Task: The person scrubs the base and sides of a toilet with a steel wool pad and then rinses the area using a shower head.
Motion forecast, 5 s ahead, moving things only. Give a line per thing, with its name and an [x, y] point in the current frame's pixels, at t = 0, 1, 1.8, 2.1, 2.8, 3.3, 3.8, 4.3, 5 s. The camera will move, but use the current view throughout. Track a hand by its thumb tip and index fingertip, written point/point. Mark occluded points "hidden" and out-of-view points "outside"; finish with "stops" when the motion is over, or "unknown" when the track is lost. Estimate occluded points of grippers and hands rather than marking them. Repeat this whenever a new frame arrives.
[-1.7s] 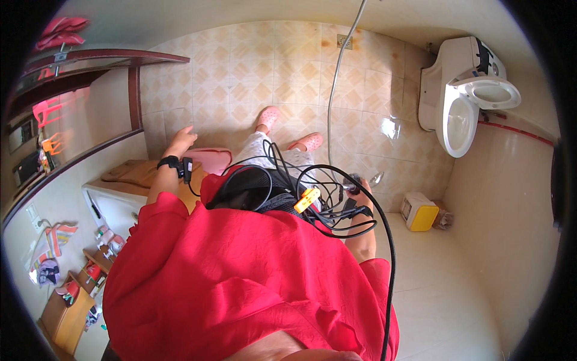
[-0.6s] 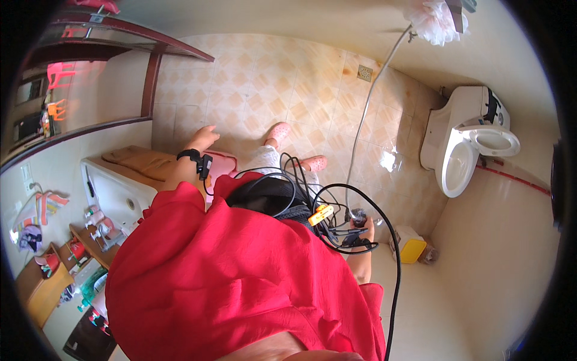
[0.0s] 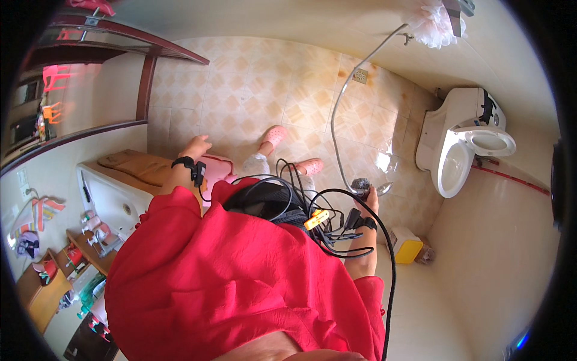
chrome handheld shower head: [382, 190] [373, 245] [367, 269] [387, 265] [449, 207] [448, 204] [451, 192] [451, 188] [446, 181]
steel wool pad: [361, 187] [364, 228] [369, 253] [386, 249] [439, 189] [434, 186] [434, 177] [433, 172] [427, 172]
left hand: [210, 144]/[206, 136] [218, 134]/[216, 125] [267, 107]/[264, 93] [365, 23]/[360, 2] unknown
right hand: [369, 186]/[364, 184] [368, 230]/[364, 223] [370, 256]/[372, 251] [388, 253]/[390, 249] [444, 194]/[443, 190] [442, 190]/[438, 187] [442, 179]/[438, 178] [442, 175]/[439, 173] [433, 170]/[429, 172]

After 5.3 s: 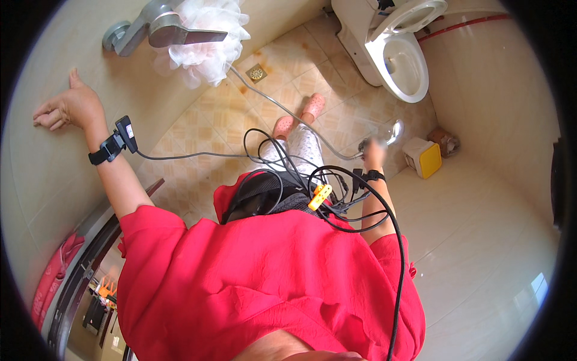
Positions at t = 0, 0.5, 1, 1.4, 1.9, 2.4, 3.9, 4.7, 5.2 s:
chrome handheld shower head: [394, 134] [398, 132] [396, 126] [390, 124] [391, 118] [396, 113] [398, 116] [395, 122] [394, 131]
steel wool pad: [364, 145] [368, 139] [367, 137] [365, 141] [371, 137] [376, 130] [377, 128] [374, 132] [370, 142]
right hand: [372, 137]/[371, 141] [375, 133]/[375, 136] [374, 130]/[370, 137] [370, 133]/[368, 141] [374, 130]/[372, 139] [378, 127]/[378, 134] [381, 124]/[378, 130] [378, 127]/[375, 133] [374, 136]/[372, 143]

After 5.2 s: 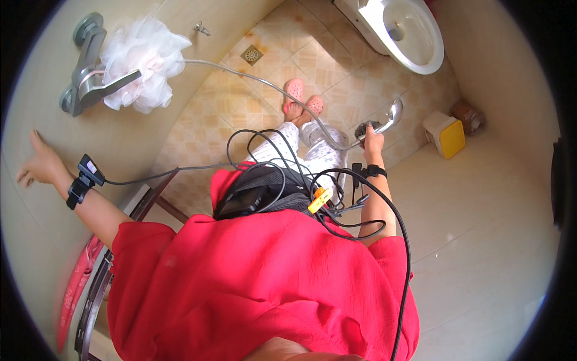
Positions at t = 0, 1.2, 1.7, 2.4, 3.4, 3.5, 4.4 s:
chrome handheld shower head: [393, 116] [384, 86] [389, 81] [392, 74] [399, 71] [399, 73] [367, 49]
steel wool pad: [363, 131] [367, 117] [374, 106] [376, 100] [383, 96] [385, 97] [360, 79]
right hand: [369, 123]/[366, 132] [367, 112]/[375, 116] [374, 104]/[384, 110] [377, 97]/[385, 103] [383, 94]/[391, 100] [383, 94]/[391, 100] [361, 75]/[372, 78]

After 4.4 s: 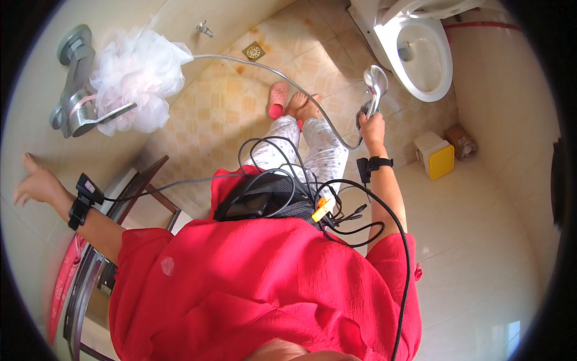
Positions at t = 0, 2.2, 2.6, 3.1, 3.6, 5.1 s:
chrome handheld shower head: [375, 88] [340, 68] [339, 71] [334, 74] [342, 73] [361, 93]
steel wool pad: [361, 116] [338, 100] [337, 104] [332, 105] [338, 102] [351, 122]
left hand: [32, 151]/[19, 202] [28, 153]/[19, 169] [27, 151]/[18, 164] [28, 153]/[18, 166] stops
right hand: [362, 113]/[372, 117] [337, 99]/[352, 100] [336, 103]/[350, 102] [330, 106]/[346, 105] [336, 104]/[350, 106] [349, 120]/[362, 125]

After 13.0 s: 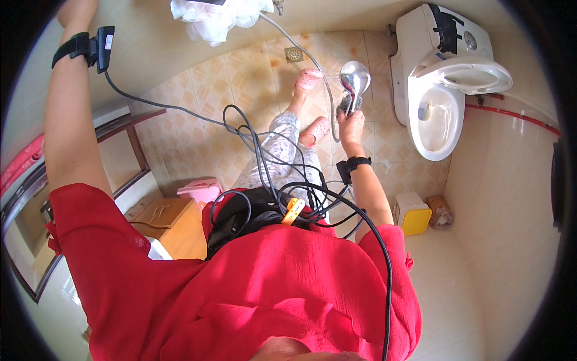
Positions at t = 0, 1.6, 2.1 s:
chrome handheld shower head: [354, 83] [375, 147] [379, 144]
steel wool pad: [343, 107] [347, 159] [351, 156]
right hand: [340, 111]/[352, 114] [345, 158]/[350, 167] [347, 155]/[351, 165]

